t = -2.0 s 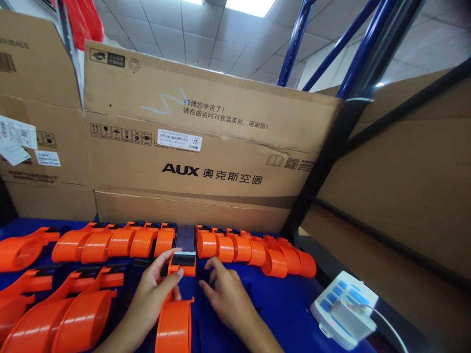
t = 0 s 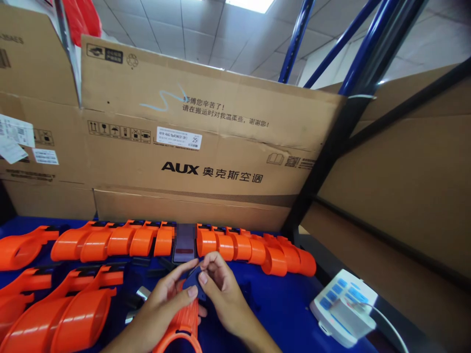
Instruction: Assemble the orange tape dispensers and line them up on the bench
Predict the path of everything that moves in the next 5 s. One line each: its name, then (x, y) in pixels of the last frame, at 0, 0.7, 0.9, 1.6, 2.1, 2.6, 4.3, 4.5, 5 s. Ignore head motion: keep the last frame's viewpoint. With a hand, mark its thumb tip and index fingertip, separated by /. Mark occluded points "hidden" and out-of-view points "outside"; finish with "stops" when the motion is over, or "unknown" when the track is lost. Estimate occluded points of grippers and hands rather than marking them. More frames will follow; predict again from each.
orange tape dispenser: (180, 329) (170, 322) (174, 325) (172, 313) (190, 308) (194, 293) (165, 292) (63, 237) (39, 229)
small blue side cap: (195, 281) (178, 265) (183, 271) (177, 263) (178, 262) hidden hidden hidden hidden
left hand: (196, 286)/(199, 260) (178, 264)/(186, 249) (182, 269)/(190, 256) (176, 263)/(183, 248) (178, 265)/(179, 244) (178, 273)/(171, 241) (154, 307)/(163, 269) (61, 256)/(67, 214) (34, 238)/(46, 213)
right hand: (200, 273)/(202, 270) (227, 314)/(215, 305) (223, 286)/(214, 285) (208, 264)/(204, 255) (207, 274)/(205, 258) (204, 284)/(205, 255) (220, 261)/(191, 268) (231, 253)/(200, 262) (233, 253)/(202, 263)

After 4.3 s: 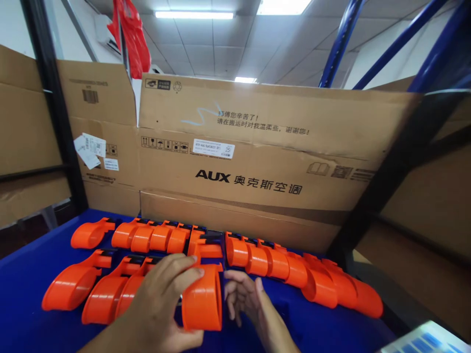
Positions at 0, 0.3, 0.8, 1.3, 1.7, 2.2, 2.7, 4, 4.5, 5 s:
orange tape dispenser: (202, 292) (126, 228) (105, 220) (103, 233) (106, 233) (111, 233) stops
orange tape dispenser: (296, 270) (296, 270) (296, 270) (296, 270) (296, 270) (296, 270) (301, 272) (226, 284) (191, 260) (196, 265)
left hand: (190, 305)/(202, 270) (124, 243)/(129, 211) (102, 227)/(110, 209) (109, 223)/(111, 221) (144, 223)/(151, 211) (232, 299)/(246, 289) (228, 294)/(233, 287) (215, 258)/(217, 246) (187, 238)/(202, 245) (194, 241)/(209, 253)
right hand: (255, 274)/(224, 275) (268, 267)/(233, 271) (269, 267)/(236, 272) (274, 267)/(246, 270) (293, 267)/(298, 244) (313, 290)/(300, 258) (302, 294)/(299, 257) (228, 315)/(229, 273) unknown

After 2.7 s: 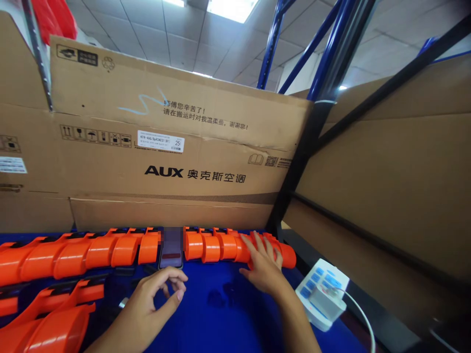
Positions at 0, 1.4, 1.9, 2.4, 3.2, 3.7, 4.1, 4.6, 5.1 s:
orange tape dispenser: (243, 248) (164, 285) (128, 269) (134, 273) (142, 280) (145, 285) (148, 288) (157, 304) (162, 307)
left hand: (180, 289)/(186, 279) (165, 257)/(169, 243) (132, 243)/(151, 247) (141, 245)/(159, 253) (152, 247)/(164, 258) (157, 249)/(165, 261) (159, 250)/(165, 263) (169, 259)/(169, 257) (170, 265)/(172, 256)
right hand: (247, 265)/(245, 235) (179, 310)/(176, 270) unknown

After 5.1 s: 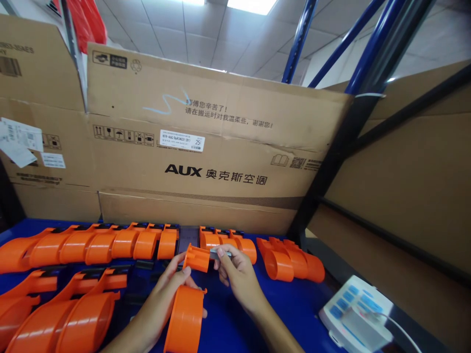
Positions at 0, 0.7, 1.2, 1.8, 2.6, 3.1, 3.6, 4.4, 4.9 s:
orange tape dispenser: (185, 309) (187, 308) (191, 315) (155, 277) (171, 296) (182, 308) (190, 317) (183, 325) (182, 324)
serrated metal blade: (219, 254) (212, 249) (204, 251) (171, 224) (182, 233) (188, 239) (198, 249) (202, 258) (195, 256)
black roller: hidden hidden hidden hidden hidden (214, 242) (199, 256) (200, 266) (193, 265)
left hand: (190, 265)/(190, 255) (186, 262)/(186, 252) (191, 269)/(190, 253) (161, 240)/(170, 247) unknown
right hand: (218, 248)/(215, 256) (221, 247)/(221, 251) (215, 259)/(210, 260) (198, 279)/(184, 256) (170, 300)/(170, 288) (220, 254)/(219, 241) (210, 264)/(204, 253) (239, 314)/(229, 289) (217, 276)/(208, 261)

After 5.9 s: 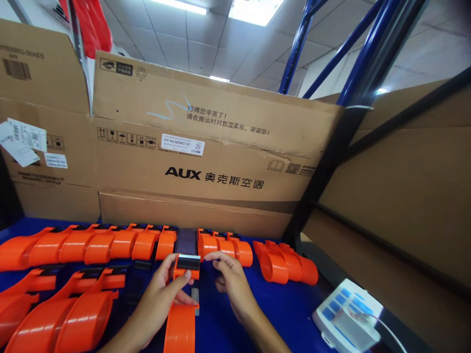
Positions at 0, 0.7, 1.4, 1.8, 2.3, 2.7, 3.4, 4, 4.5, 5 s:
orange tape dispenser: (181, 321) (180, 317) (180, 320) (180, 325) (178, 326) (163, 308) (186, 308) (197, 299) (198, 293) (183, 267)
small blue side cap: hidden (202, 264) (202, 270) (206, 278) (194, 274) (159, 243) (173, 254) (182, 259) hidden hidden
blue plastic guard flap: hidden hidden hidden hidden hidden hidden (200, 262) (203, 262) (201, 265) (198, 281)
left hand: (192, 267)/(189, 259) (189, 264)/(186, 257) (190, 266)/(186, 253) (200, 281)/(197, 256) (196, 272)/(200, 261) (161, 244)/(184, 241) (173, 254)/(180, 248) (185, 261)/(183, 248) (185, 268)/(181, 245) (187, 269)/(181, 249)
right hand: (212, 259)/(206, 258) (199, 268)/(204, 269) (205, 271)/(208, 277) (209, 266)/(201, 257) (201, 265)/(203, 265) unknown

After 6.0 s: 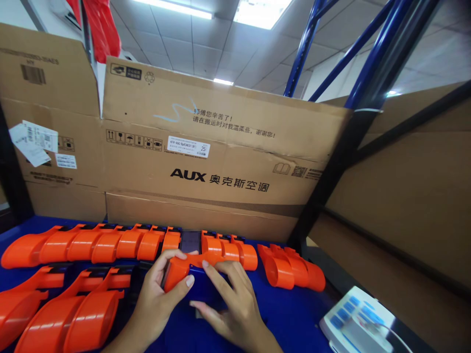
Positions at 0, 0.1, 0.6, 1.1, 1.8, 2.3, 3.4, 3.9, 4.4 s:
orange tape dispenser: (185, 272) (186, 269) (196, 306) (196, 283) (263, 248) (263, 257) hidden (265, 264) (265, 264)
orange tape dispenser: (279, 271) (279, 271) (279, 271) (279, 271) (279, 271) hidden (244, 279) (176, 299) (181, 310)
blue plastic guard flap: (202, 285) (205, 283) (191, 270) hidden hidden hidden hidden hidden hidden
left hand: (190, 273)/(184, 255) (186, 270)/(185, 250) (181, 259)/(177, 246) (176, 252)/(176, 249) (180, 257)/(181, 258) (184, 257)/(186, 257) (195, 269)/(199, 258) (180, 253)/(189, 274) (185, 262)/(190, 281)
right hand: (198, 299)/(205, 261) (201, 297)/(208, 256) (214, 271)/(202, 279) (207, 308)/(209, 263) (268, 264)/(262, 235) (265, 275)/(259, 242) (256, 310)/(242, 261) (207, 301)/(201, 275) (208, 281)/(206, 288)

